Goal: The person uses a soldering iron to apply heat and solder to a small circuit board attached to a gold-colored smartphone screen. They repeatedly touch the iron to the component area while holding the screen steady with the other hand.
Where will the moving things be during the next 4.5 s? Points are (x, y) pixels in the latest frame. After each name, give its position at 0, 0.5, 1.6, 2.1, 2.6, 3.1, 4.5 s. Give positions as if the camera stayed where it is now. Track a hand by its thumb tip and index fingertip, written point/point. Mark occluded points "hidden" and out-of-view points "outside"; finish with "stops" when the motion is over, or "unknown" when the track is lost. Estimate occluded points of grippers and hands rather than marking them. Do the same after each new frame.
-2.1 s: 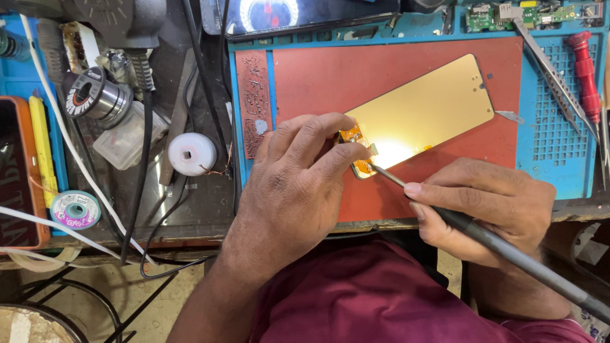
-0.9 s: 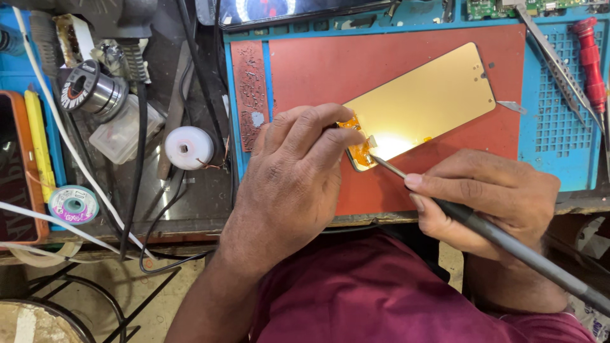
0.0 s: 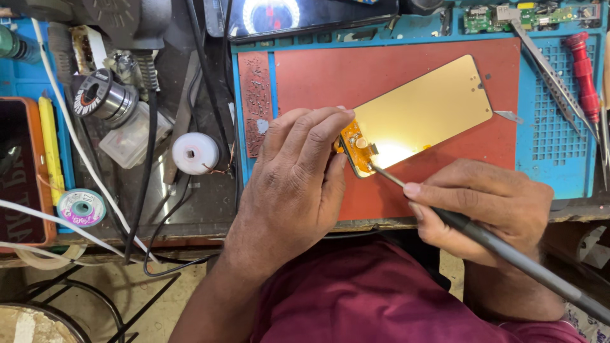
black soldering iron: (488, 239) (494, 244) (479, 209) (480, 203) (479, 206) stops
right hand: (417, 205)/(414, 180) (423, 208)/(428, 182) (407, 169)/(414, 153) (404, 167)/(413, 148) (404, 167)/(411, 150) (403, 168)/(412, 151) (402, 172)/(414, 154)

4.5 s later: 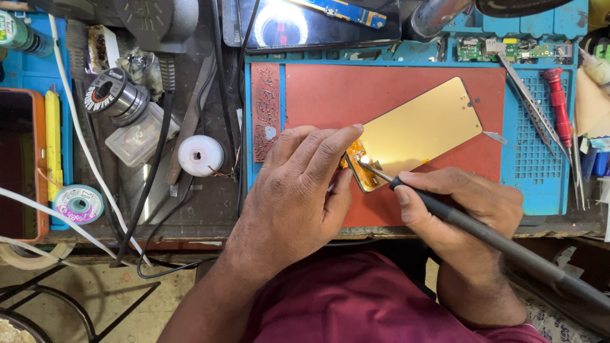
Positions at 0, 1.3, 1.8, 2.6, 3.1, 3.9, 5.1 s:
black soldering iron: (469, 225) (452, 236) (453, 235) (456, 240) (454, 242) stops
left hand: (346, 173)/(354, 126) (372, 192)/(356, 121) stops
right hand: (400, 189)/(411, 172) (394, 208)/(404, 183) (396, 208)/(406, 183) (395, 209)/(406, 184) (395, 209)/(407, 187) stops

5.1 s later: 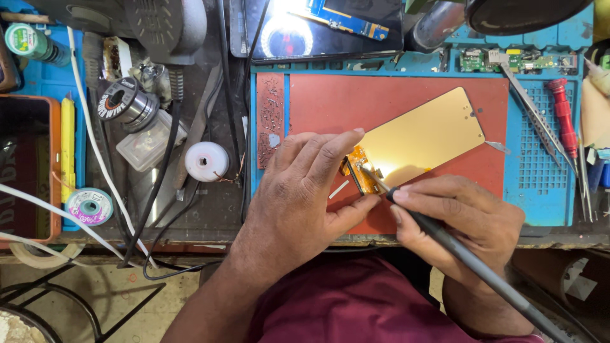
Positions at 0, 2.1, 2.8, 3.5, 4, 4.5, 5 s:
black soldering iron: (452, 245) (457, 242) (455, 251) (459, 243) (469, 238) (463, 238) (461, 237)
right hand: (395, 214)/(406, 192) (398, 212)/(407, 189) (397, 219)/(406, 194) (402, 211)/(412, 190) (401, 199)/(405, 184) (399, 196)/(405, 181) (399, 196)/(404, 178)

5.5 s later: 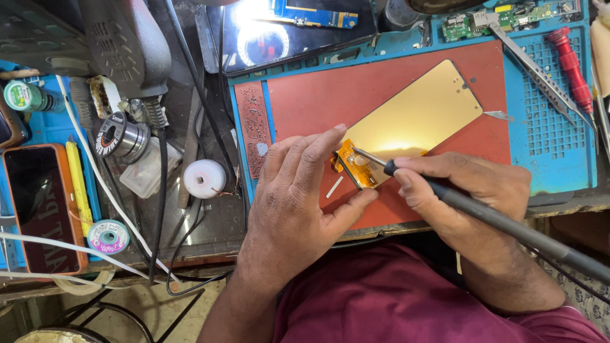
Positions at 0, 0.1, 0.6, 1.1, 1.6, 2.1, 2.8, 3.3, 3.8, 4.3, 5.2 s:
black soldering iron: (475, 209) (474, 208) (473, 208) (471, 206) (472, 207) (469, 206) (471, 206) (471, 206) (459, 215) stops
right hand: (403, 175)/(406, 156) (402, 175)/(406, 156) (398, 174)/(403, 154) (401, 172)/(404, 154) (405, 173)/(407, 156) (402, 173)/(404, 156) (403, 173)/(404, 156) (406, 173)/(409, 155) (396, 190)/(403, 163) stops

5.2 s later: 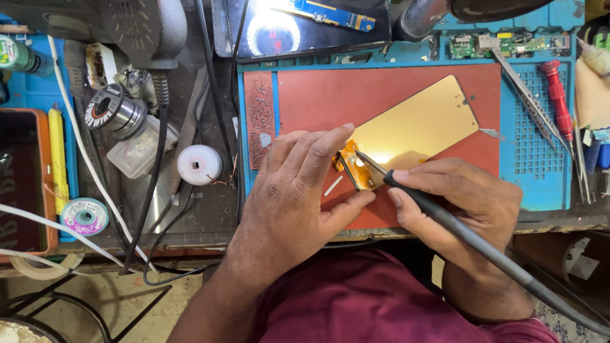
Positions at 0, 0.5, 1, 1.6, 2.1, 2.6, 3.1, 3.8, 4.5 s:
black soldering iron: (457, 227) (454, 222) (457, 226) (454, 235) (453, 235) (466, 223) (469, 221) (471, 215) (471, 216)
right hand: (396, 196)/(403, 172) (396, 194)/(402, 170) (396, 192)/(403, 168) (398, 203)/(407, 180) (394, 203)/(402, 179) (408, 197)/(417, 174) (405, 183)/(409, 168) stops

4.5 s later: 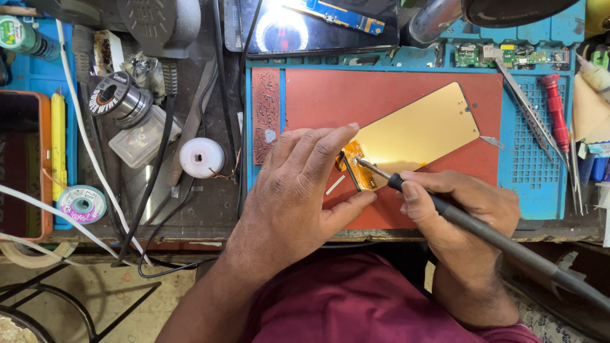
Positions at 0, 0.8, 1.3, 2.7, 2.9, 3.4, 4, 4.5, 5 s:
black soldering iron: (469, 224) (466, 226) (468, 225) (467, 223) (464, 222) (464, 224) (466, 223) (431, 234) (443, 199)
left hand: (369, 197)/(352, 123) (368, 197)/(352, 124) (369, 196)/(353, 125) (369, 195)/(354, 121) (369, 196)/(352, 123) (368, 195)/(353, 124) (369, 195)/(352, 124) (401, 146)/(392, 75) (377, 146)/(364, 79)
right hand: (405, 185)/(408, 173) (404, 187)/(407, 173) (404, 189)/(410, 176) (407, 187)/(409, 174) (406, 186)/(409, 173) (404, 186)/(407, 172) (407, 183)/(410, 171) (376, 189)/(373, 182) (403, 180)/(394, 167)

